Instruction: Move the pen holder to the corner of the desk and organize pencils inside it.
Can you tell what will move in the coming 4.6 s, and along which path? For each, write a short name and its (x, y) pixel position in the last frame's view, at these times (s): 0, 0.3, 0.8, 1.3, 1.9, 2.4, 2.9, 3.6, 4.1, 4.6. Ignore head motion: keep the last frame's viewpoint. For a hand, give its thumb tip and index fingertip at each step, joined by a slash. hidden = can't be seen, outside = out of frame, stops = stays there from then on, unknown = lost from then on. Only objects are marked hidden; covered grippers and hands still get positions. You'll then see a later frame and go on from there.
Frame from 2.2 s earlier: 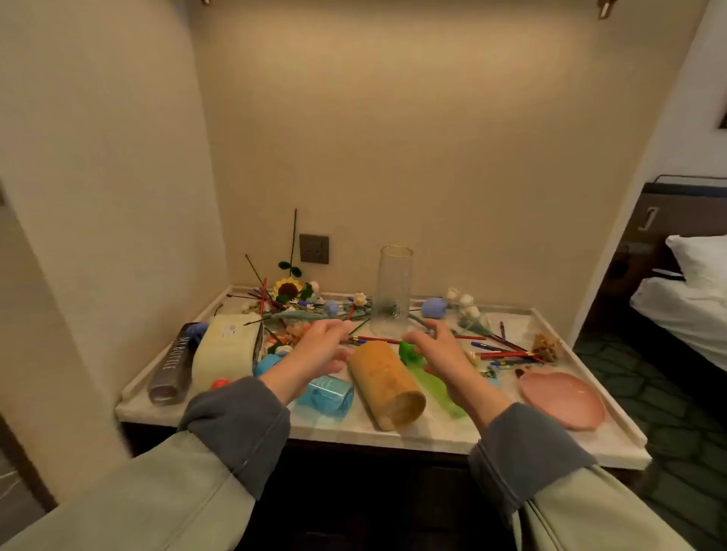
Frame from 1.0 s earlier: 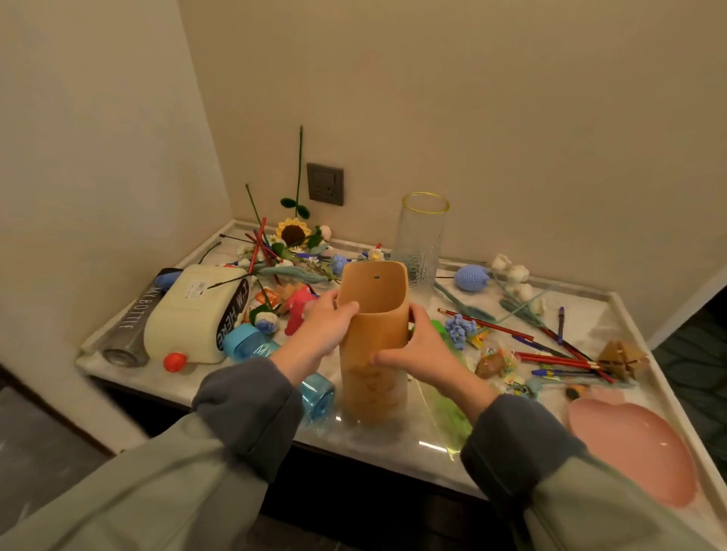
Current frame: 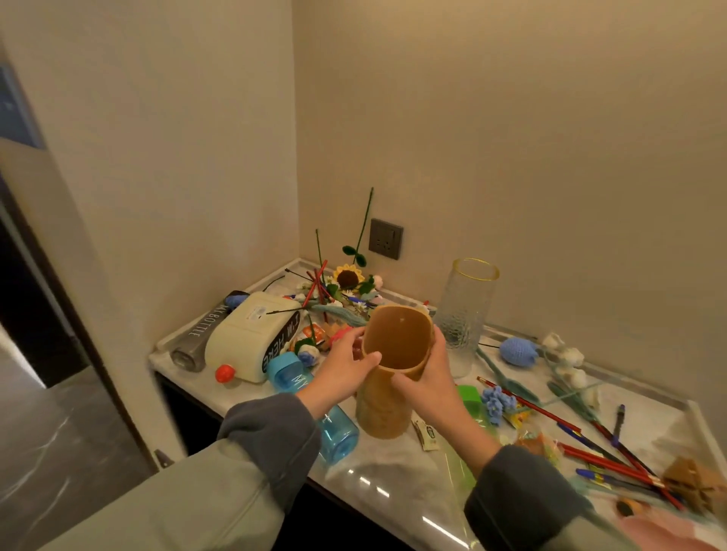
bamboo pen holder: (393, 370) (448, 369) stops
red pencil with eraser: (315, 284) (315, 284) (315, 284) (324, 292) (328, 255) (313, 245) (305, 266) (295, 260) (296, 259) (301, 249)
red and black pencil: hidden hidden hidden hidden hidden (314, 273) (322, 254) (288, 253) (289, 257) (295, 242)
red pencil with eraser: hidden hidden hidden hidden hidden (289, 278) (289, 278) (289, 278) (292, 270) (297, 234)
left hand: (378, 349)/(371, 324) (338, 315)/(337, 299) (290, 259)/(292, 249) (311, 280)/(325, 271) (325, 258)/(332, 251) (306, 241)/(315, 243) (310, 248)/(314, 257) (291, 240)/(297, 247) (300, 243)/(304, 251) (305, 233)/(311, 243)
right hand: (388, 374)/(420, 319) (367, 300)/(373, 266) (298, 269)/(308, 251) (323, 296)/(329, 286) (328, 237)/(324, 235) (312, 276)/(317, 274) (323, 232)/(324, 242) (302, 281)/(304, 265) (305, 273)/(308, 280) (313, 235)/(315, 240)

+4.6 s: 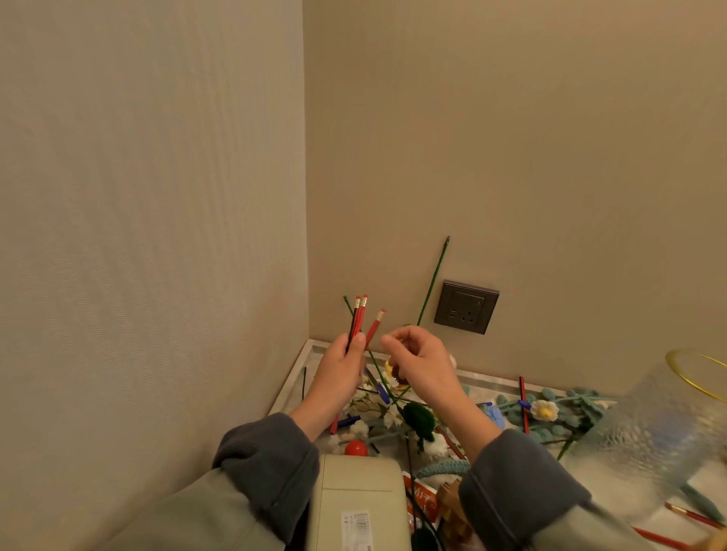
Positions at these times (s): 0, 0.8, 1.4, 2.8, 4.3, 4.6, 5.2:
red pencil with eraser: (349, 352) (342, 366) (433, 364) outside hidden hidden hidden
red and black pencil: (346, 350) (344, 364) (435, 364) outside hidden hidden hidden
red pencil with eraser: (363, 347) (346, 371) (445, 373) outside hidden hidden hidden
blue ballpoint pen: (381, 392) (380, 378) (576, 420) hidden hidden hidden hidden
white crochet rose: (392, 392) (392, 392) (392, 392) (392, 392) (392, 392) (391, 388) (403, 352)
left hand: (363, 333)/(373, 345) (357, 344)/(369, 352) (461, 336)/(480, 356) outside (389, 394)/(403, 379) (373, 393)/(400, 374) (396, 358)/(403, 353)
right hand: (382, 336)/(384, 342) (389, 375)/(386, 369) (477, 308)/(465, 320) outside (421, 407)/(424, 382) (400, 424)/(407, 400) (426, 366)/(437, 346)

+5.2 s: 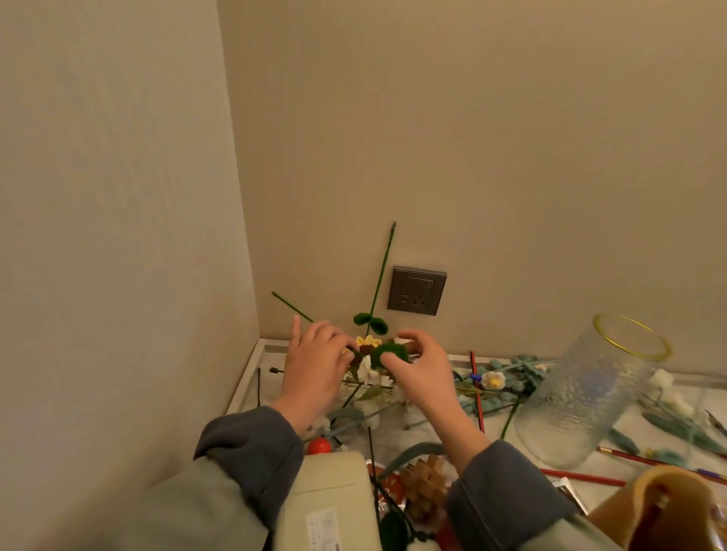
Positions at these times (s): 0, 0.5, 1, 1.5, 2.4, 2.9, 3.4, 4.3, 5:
white crochet rose: (358, 347) (374, 318) (341, 309) (331, 308) (357, 273) (383, 284) (558, 220) (615, 262) (598, 311)
blue crochet flower: (457, 392) (444, 392) (433, 392) (430, 389) (434, 342) (435, 286) (632, 199) (671, 263) (610, 315)
left hand: (353, 349)/(360, 343) (358, 320)/(365, 328) (332, 322)/(333, 349) (324, 322)/(326, 345) (362, 282)/(377, 292) (383, 277)/(404, 279) (576, 204)/(590, 188) (622, 265)/(638, 256) (609, 318)/(602, 324)
right hand: (382, 354)/(392, 333) (411, 342)/(407, 332) (368, 373)/(357, 366) (364, 366)/(358, 364) (379, 329)/(371, 342) (408, 332)/(427, 313) (624, 215)/(605, 210) (647, 292)/(654, 289) (625, 332)/(614, 307)

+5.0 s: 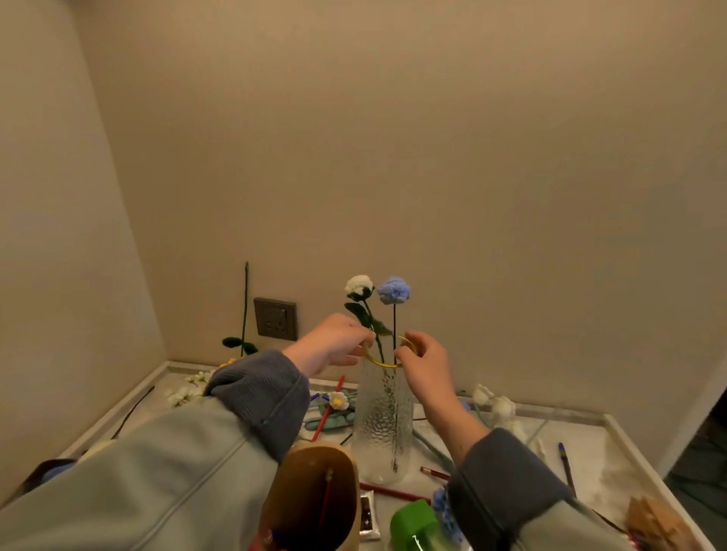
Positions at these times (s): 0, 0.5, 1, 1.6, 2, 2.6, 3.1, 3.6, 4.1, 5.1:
red pencil with eraser: (272, 438) (272, 438) (272, 438) (272, 438) (263, 419) (268, 393) (265, 395) (265, 382) (238, 360) (265, 381)
blue ballpoint pen: (280, 415) (280, 415) (280, 415) (280, 415) (280, 415) (280, 415) (276, 425) (293, 391) (278, 371) (275, 377)
left hand: (372, 334)/(375, 341) (309, 306)/(319, 301) (172, 299)/(185, 292) (180, 374)/(189, 365) (209, 399)/(219, 392) (242, 372)/(256, 361) (255, 381)/(265, 371) (254, 375)/(267, 367) (237, 350)/(244, 359) (264, 385)/(277, 384)
right hand: (397, 348)/(405, 329) (345, 309)/(349, 284) (189, 279)/(213, 260) (208, 370)/(221, 359) (238, 420)/(249, 408) (254, 359)/(265, 352) (284, 394)/(287, 387) (284, 401)/(281, 398) (275, 377)/(273, 362) (292, 418)/(312, 423)

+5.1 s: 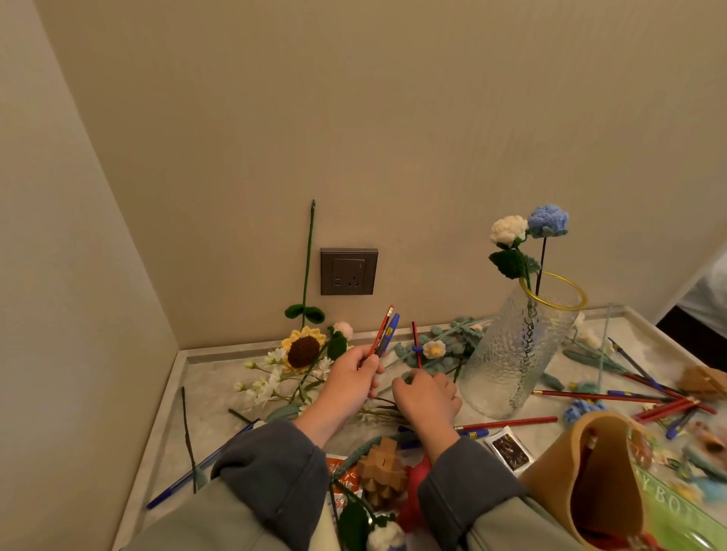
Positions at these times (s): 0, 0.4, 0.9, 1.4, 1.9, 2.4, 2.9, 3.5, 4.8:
red pencil with eraser: (373, 350) (369, 341) (359, 305) (492, 295) outside outside outside outside hidden
blue ballpoint pen: (383, 343) (377, 336) (385, 315) hidden hidden hidden hidden hidden hidden
red and black pencil: (417, 358) (407, 337) (409, 306) (492, 329) outside outside outside outside hidden
red pencil with eraser: (594, 395) (594, 395) (594, 395) (594, 395) (594, 395) (594, 395) (594, 395) hidden (569, 362)
left hand: (374, 354)/(387, 350) (371, 347)/(381, 339) (358, 311)/(371, 304) (418, 283)/(438, 268) (695, 391)/(694, 356) (627, 460)/(630, 417) (690, 462)/(714, 428) outside (625, 366)/(612, 361)
right hand: (400, 380)/(411, 378) (401, 364)/(395, 348) (405, 332)/(389, 307) (462, 294)/(455, 290) outside (644, 464)/(623, 429) (679, 450)/(665, 418) outside (636, 381)/(621, 388)

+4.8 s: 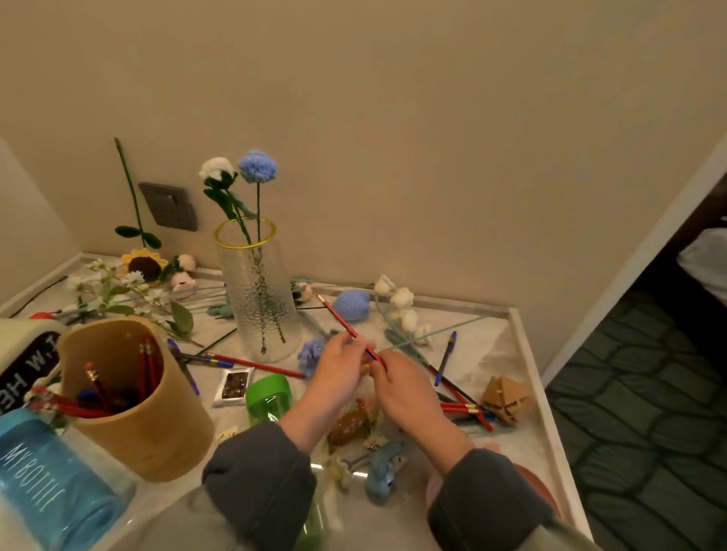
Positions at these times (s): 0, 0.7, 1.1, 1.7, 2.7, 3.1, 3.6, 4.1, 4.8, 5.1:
red pencil with eraser: (352, 332) (411, 354) (413, 360) (396, 362) (398, 319) (316, 282) (81, 227) (124, 349) hidden hidden
blue ballpoint pen: (445, 358) (447, 356) (452, 350) (405, 372) (405, 325) (322, 289) (84, 238) (120, 354) hidden hidden
red pencils with erasers: (454, 408) (454, 408) (454, 408) (454, 408) (413, 349) (341, 282) (82, 231) (121, 355) hidden hidden
left hand: (362, 339)/(367, 334) (416, 348)/(427, 349) (423, 349)/(429, 350) (408, 355)/(419, 365) (402, 326)/(410, 328) (314, 295)/(330, 313) (83, 257)/(108, 245) (104, 329)/(99, 300) (272, 314)/(284, 286) (379, 356)/(389, 332)
right hand: (372, 358)/(371, 365) (436, 354)/(450, 347) (445, 347)/(451, 349) (405, 382)/(413, 374) (429, 330)/(421, 337) (325, 279)/(334, 271) (66, 219)/(74, 246) (89, 319)/(82, 315) (321, 314)/(307, 303) (407, 355)/(397, 343)

